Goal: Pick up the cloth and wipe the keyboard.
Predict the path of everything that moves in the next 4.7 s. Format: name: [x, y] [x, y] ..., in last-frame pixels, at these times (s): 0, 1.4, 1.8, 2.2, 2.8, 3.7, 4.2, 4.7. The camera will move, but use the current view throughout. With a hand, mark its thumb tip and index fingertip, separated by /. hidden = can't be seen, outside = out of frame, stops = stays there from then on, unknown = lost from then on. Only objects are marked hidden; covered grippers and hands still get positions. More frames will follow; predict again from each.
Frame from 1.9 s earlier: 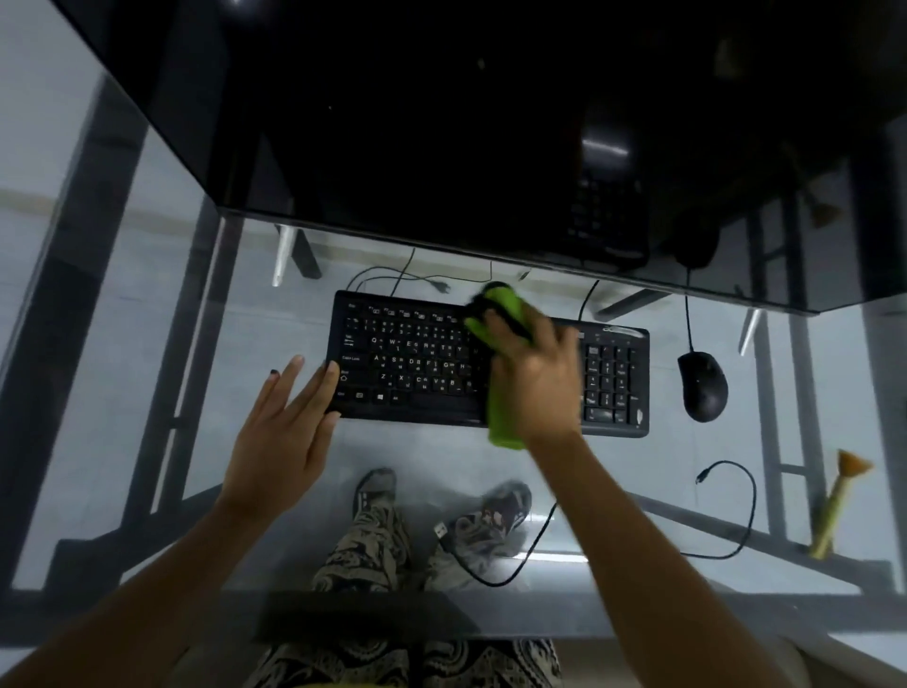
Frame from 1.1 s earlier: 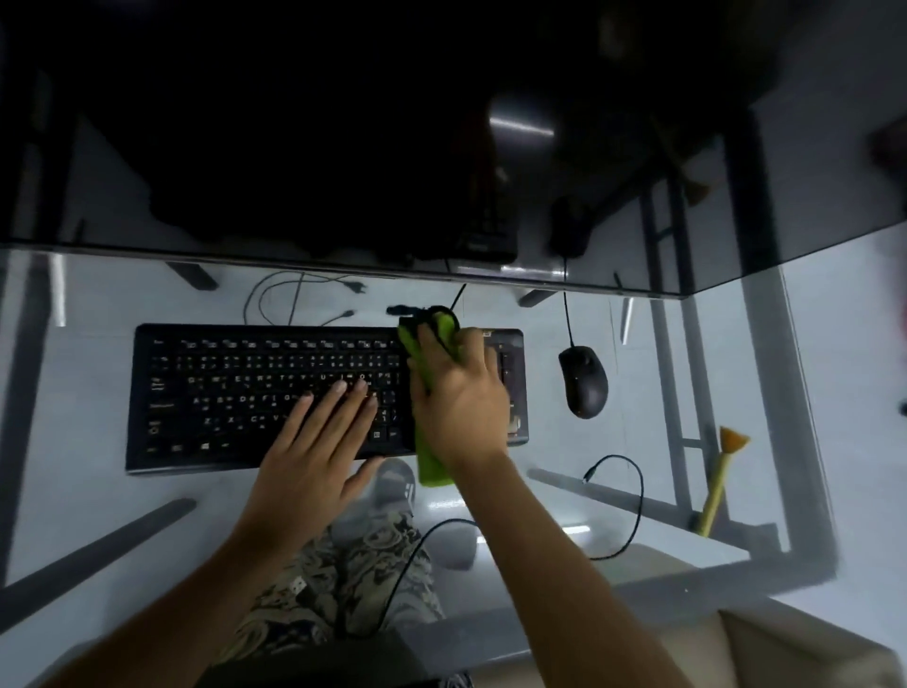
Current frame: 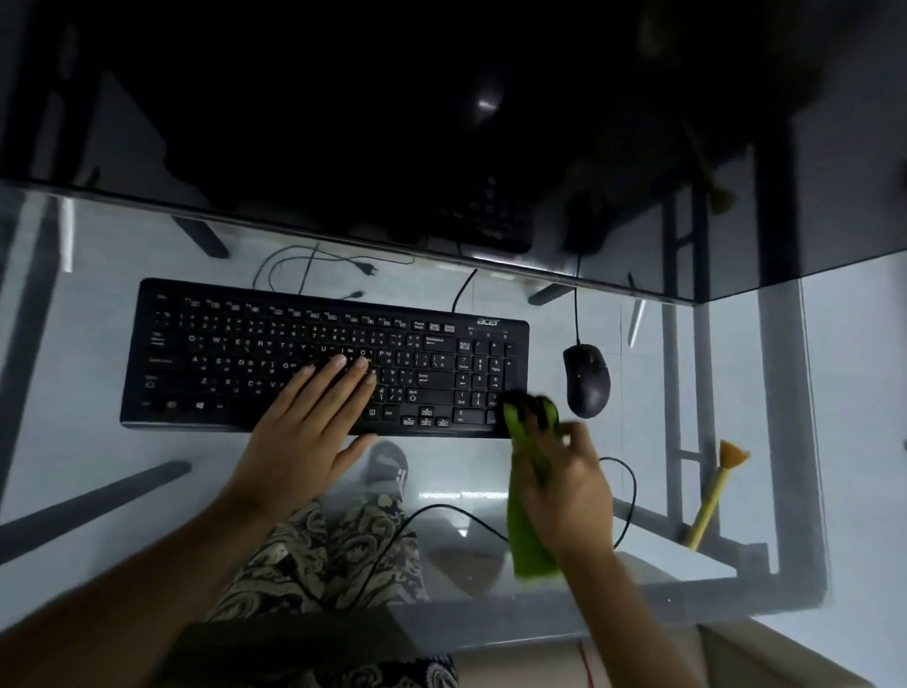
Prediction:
green cloth with black trim: [529, 487] [468, 359] [448, 378] [383, 394] [348, 414] [387, 343] [260, 337] [452, 353]
left hand: [372, 424]/[362, 367] [369, 423]/[362, 365] [367, 424]/[361, 369] [157, 361]/[108, 308] [154, 357]/[142, 308] [209, 436]/[228, 377] [192, 432]/[212, 382] [198, 433]/[222, 384]
right hand: [521, 447]/[527, 422] [463, 319]/[469, 291] [446, 342]/[459, 305] [343, 369]/[342, 323] [285, 419]/[260, 382] [349, 302]/[360, 257] [199, 323]/[178, 276] [427, 317]/[445, 280]

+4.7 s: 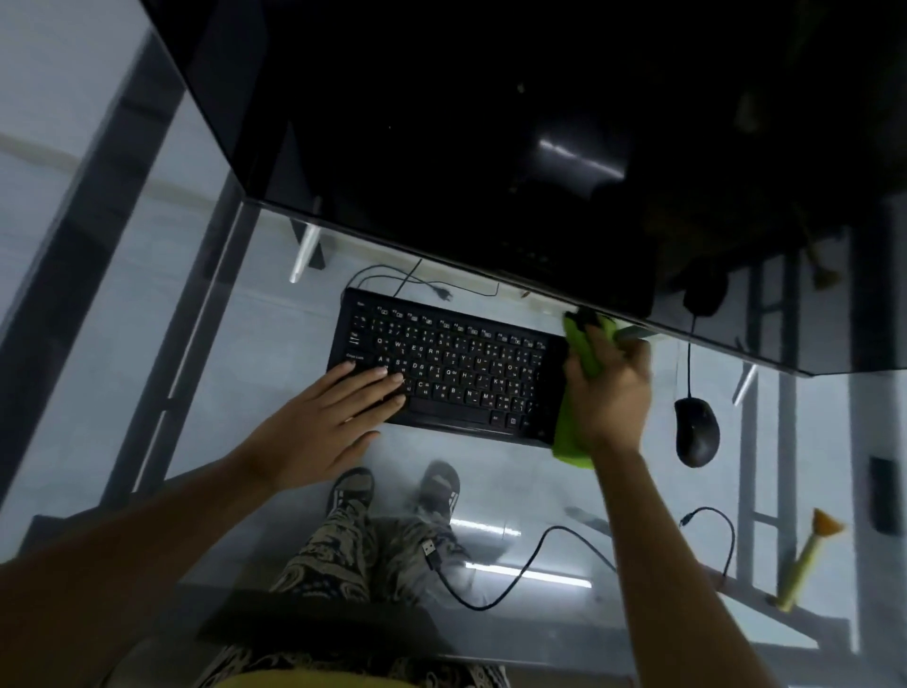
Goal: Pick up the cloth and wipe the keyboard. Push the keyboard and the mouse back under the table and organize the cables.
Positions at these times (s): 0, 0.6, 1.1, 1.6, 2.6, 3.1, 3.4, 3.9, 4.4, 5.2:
green cloth with black trim: [578, 390] [554, 423] [671, 435] [840, 523] [818, 493] stops
black keyboard: [485, 373] [485, 373] [485, 373] [485, 373] [485, 373] [506, 383] [512, 363] [528, 317] [515, 316] [515, 316]
black wired mouse: [696, 431] [696, 431] [696, 431] [696, 431] [696, 431] [696, 431] [696, 431] [696, 431] [700, 429] [711, 363]
left hand: [377, 431]/[399, 391] [373, 430]/[393, 393] [711, 478]/[654, 391] [867, 491]/[872, 483] [753, 452]/[734, 404] [400, 375]/[340, 354] [386, 355]/[351, 332] [398, 290]/[386, 247] [561, 428]/[561, 389] [559, 427]/[563, 384]
right hand: [573, 357]/[591, 327] [542, 396]/[547, 360] [723, 371]/[705, 337] [883, 501]/[817, 491] [726, 492]/[746, 438] [599, 455]/[649, 399] [604, 436]/[642, 399] [610, 371]/[656, 339] [677, 444]/[720, 423] [660, 367]/[695, 355]

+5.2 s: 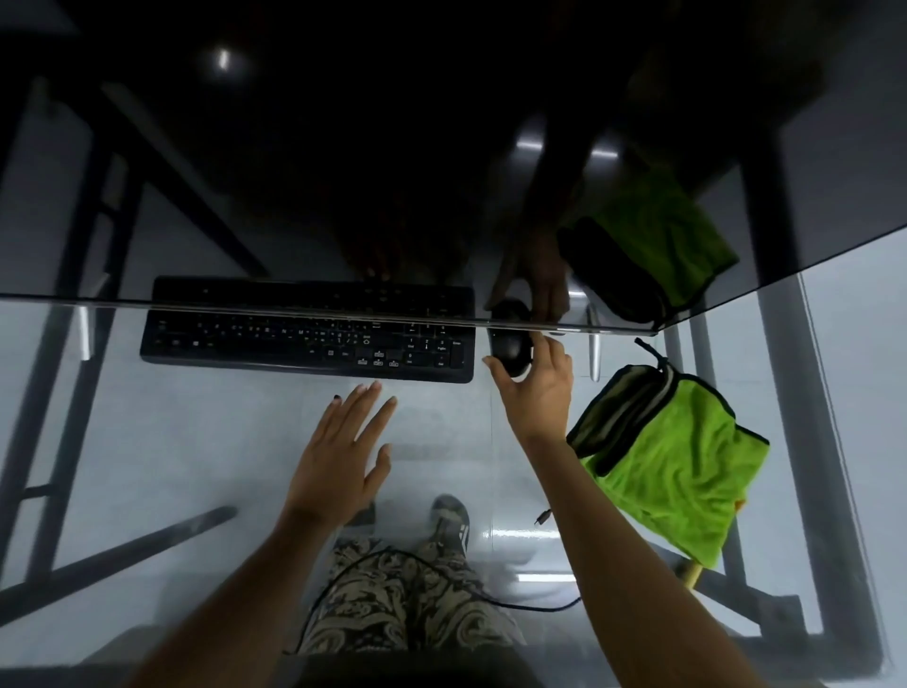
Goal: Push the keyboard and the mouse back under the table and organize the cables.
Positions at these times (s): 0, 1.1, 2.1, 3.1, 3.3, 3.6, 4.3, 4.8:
black USB cable: [461, 584] [375, 484] [46, 267] [28, 264] outside outside outside outside
left hand: [384, 444]/[388, 398] [311, 566]/[318, 560] outside outside outside unknown
right hand: [489, 358]/[532, 336] [366, 532]/[374, 507] outside outside outside outside unknown

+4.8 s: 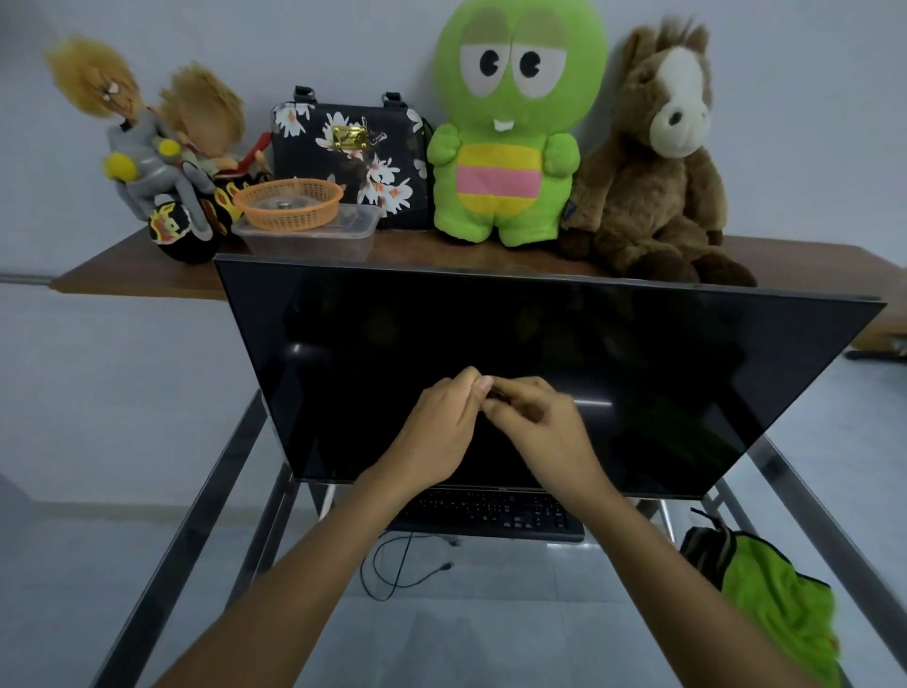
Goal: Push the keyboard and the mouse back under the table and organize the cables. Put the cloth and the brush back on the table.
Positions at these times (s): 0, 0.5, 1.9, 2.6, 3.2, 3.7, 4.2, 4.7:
green cloth with black trim: [768, 596] [768, 596] [768, 596] [799, 606] outside outside outside [868, 271]
black USB cable: [486, 399] [522, 414] [594, 569] [607, 574] [607, 574] [607, 574] hidden hidden
left hand: [487, 377]/[479, 414] [520, 387]/[509, 411] [583, 553]/[569, 543] [768, 606]/[714, 585] [848, 523]/[853, 507] outside outside [840, 265]/[816, 207]
right hand: [488, 400]/[477, 381] [507, 418]/[492, 419] [594, 559]/[605, 553] outside/[903, 645] [821, 664]/[845, 683] outside outside outside

